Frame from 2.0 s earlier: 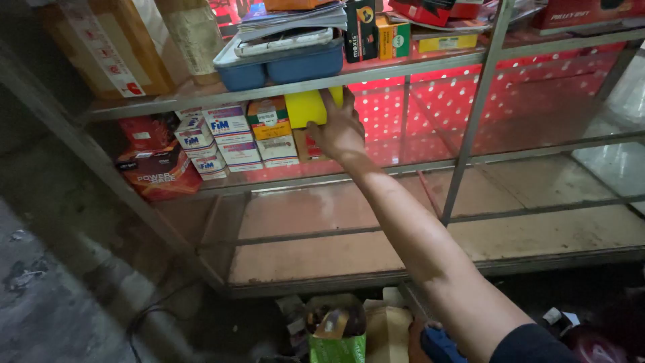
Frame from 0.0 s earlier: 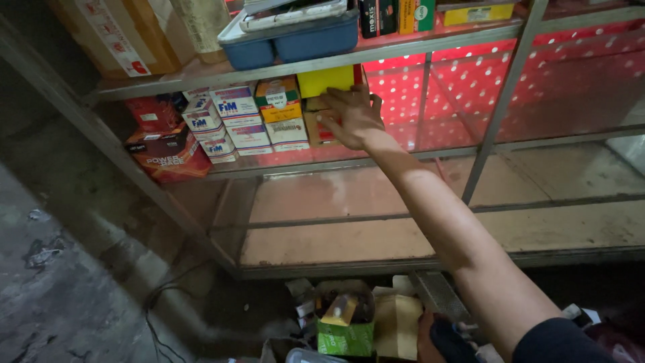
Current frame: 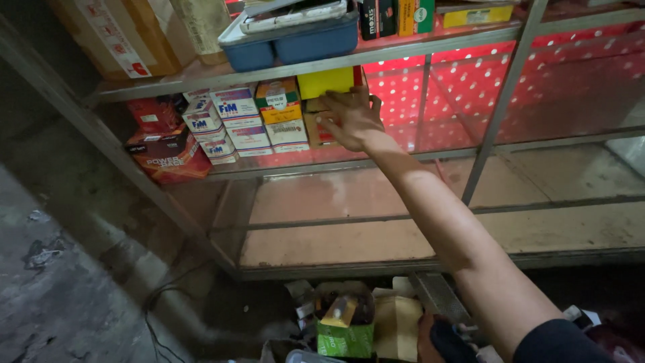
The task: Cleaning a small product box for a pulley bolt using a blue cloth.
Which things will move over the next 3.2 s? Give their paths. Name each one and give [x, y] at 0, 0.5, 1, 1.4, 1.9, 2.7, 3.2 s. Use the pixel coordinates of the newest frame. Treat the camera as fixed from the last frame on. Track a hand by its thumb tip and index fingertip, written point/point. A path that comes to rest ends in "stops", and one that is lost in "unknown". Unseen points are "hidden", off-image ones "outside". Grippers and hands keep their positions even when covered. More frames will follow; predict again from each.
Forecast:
right hand: [319, 123]/[324, 99] [328, 126]/[325, 109] outside/[516, 359] outside outside/[573, 359] outside outside/[583, 351]

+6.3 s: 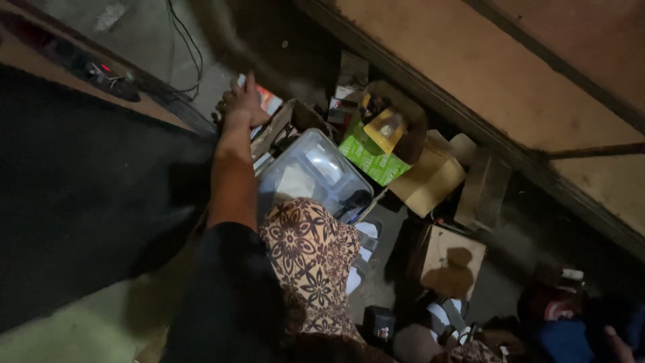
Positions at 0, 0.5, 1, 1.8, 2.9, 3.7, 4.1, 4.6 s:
blue cloth: hidden hidden outside outside [487, 307] [495, 310] [487, 304] [481, 294]
red and white pulley bolt box: [259, 101] [305, 73] [466, 212] [460, 298] [448, 291] [449, 298] [443, 297] [438, 289]
left hand: [264, 117]/[249, 71] [310, 83]/outside [422, 217]/[434, 153] [443, 335]/[469, 311] [446, 291]/[420, 257] [451, 305]/[445, 289] [448, 306]/[442, 282] [436, 301]/[432, 279]

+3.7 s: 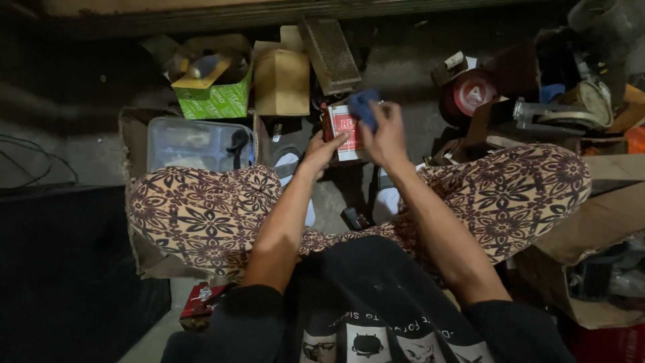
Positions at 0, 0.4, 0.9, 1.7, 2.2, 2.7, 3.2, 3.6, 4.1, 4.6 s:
blue cloth: [364, 108] [359, 109] [348, 106] [380, 104] [374, 107] [371, 106] [361, 116] [373, 111] [366, 89] [349, 126]
red and white pulley bolt box: [348, 132] [346, 136] [347, 136] [354, 138] [347, 128] [345, 123] [348, 119] [345, 121] [344, 121] [353, 118]
left hand: [346, 135]/[344, 130] [349, 138]/[341, 127] [348, 144]/[340, 133] [351, 144]/[343, 131] [344, 137]/[342, 125] [337, 132]/[332, 120] [336, 128]/[332, 119] stops
right hand: [362, 125]/[371, 102] [359, 129]/[361, 107] [357, 121]/[353, 106] [376, 121]/[382, 107] [377, 126]/[381, 110] [369, 127]/[375, 111] [360, 138]/[366, 121] [368, 133]/[377, 116] [366, 94]/[374, 78] [344, 146]/[353, 124]

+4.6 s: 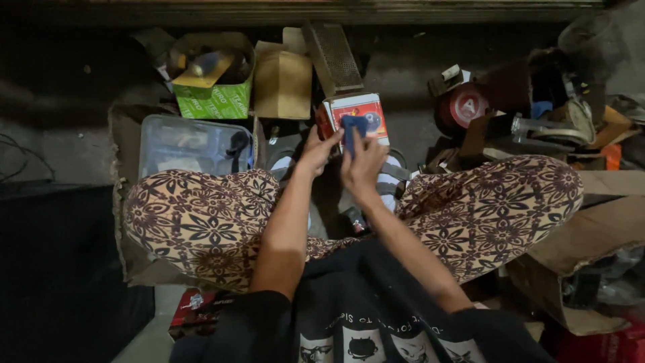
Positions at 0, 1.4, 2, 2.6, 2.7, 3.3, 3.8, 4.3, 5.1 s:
blue cloth: [354, 130] [343, 132] [321, 130] [328, 97] [340, 94] [352, 99] [330, 109] [328, 111] [353, 100]
red and white pulley bolt box: [356, 122] [353, 122] [356, 123] [353, 123] [346, 125] [353, 131] [367, 129] [368, 129] [355, 134]
left hand: [342, 132]/[330, 121] [344, 154]/[330, 129] [336, 158]/[331, 159] [349, 158]/[321, 117] [350, 152]/[314, 129] [355, 151]/[328, 110] [349, 151]/[331, 115] [344, 154]/[331, 115] [356, 150]/[328, 110]
right hand: [348, 150]/[358, 128] [349, 148]/[347, 132] [332, 145]/[324, 134] [332, 111]/[330, 95] [343, 108]/[342, 92] [353, 115]/[354, 100] [342, 122]/[340, 108] [336, 128]/[335, 117] [363, 108]/[366, 99]

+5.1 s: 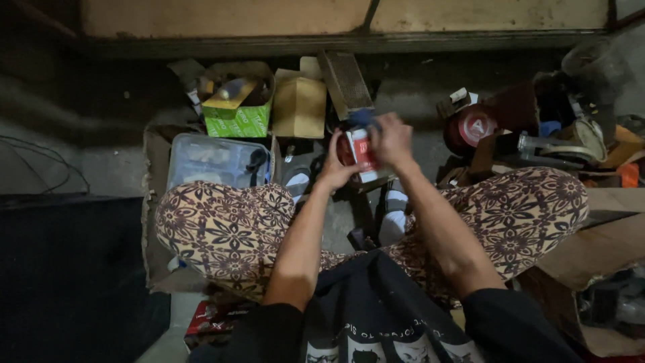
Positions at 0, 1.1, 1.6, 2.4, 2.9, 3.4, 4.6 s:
blue cloth: [362, 121] [351, 142] [362, 131] [404, 147] [464, 129] [416, 112] [398, 76]
red and white pulley bolt box: [365, 153] [370, 146] [363, 145] [368, 145] [365, 132] [367, 128] [356, 136]
left hand: [366, 168]/[339, 132] [330, 137]/[335, 130] [325, 137]/[333, 132] [358, 151]/[330, 129] [332, 137]/[350, 133] [336, 126]/[357, 125] [320, 132]/[340, 116]
right hand: [371, 129]/[373, 120] [354, 163]/[357, 149] [365, 153]/[363, 133] [406, 151]/[412, 142] [474, 133]/[476, 115] [424, 133]/[421, 109] [403, 87]/[403, 55]

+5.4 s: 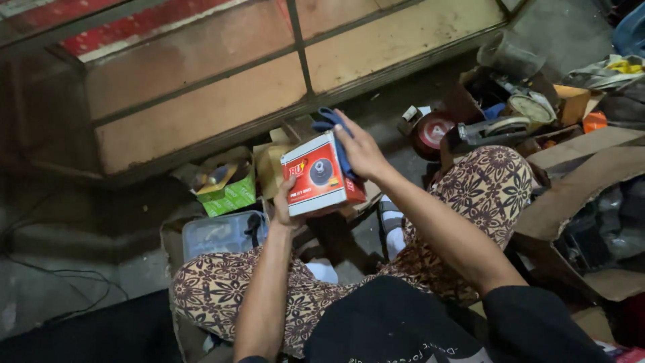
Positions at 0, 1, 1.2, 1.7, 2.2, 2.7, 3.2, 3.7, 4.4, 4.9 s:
blue cloth: [337, 136] [338, 172] [339, 158] [352, 151] [346, 152] [312, 159] [332, 143] [327, 140] [341, 150] [339, 150]
red and white pulley bolt box: [321, 176] [312, 174] [315, 173] [327, 185] [310, 172] [293, 163] [300, 154] stops
left hand: [291, 176]/[308, 164] [286, 173]/[305, 163] [289, 175]/[310, 165] [297, 183]/[318, 175] [279, 175]/[298, 160] [273, 173]/[294, 156] [294, 174]/[304, 157] [292, 174]/[307, 162] stops
right hand: [337, 132]/[335, 115] [338, 160]/[334, 140] [338, 143]/[333, 128] [353, 121]/[349, 140] [344, 128]/[333, 135] [317, 154]/[312, 137] [337, 154]/[338, 139] [323, 146]/[329, 116] [343, 145]/[350, 127] [342, 132]/[341, 118]

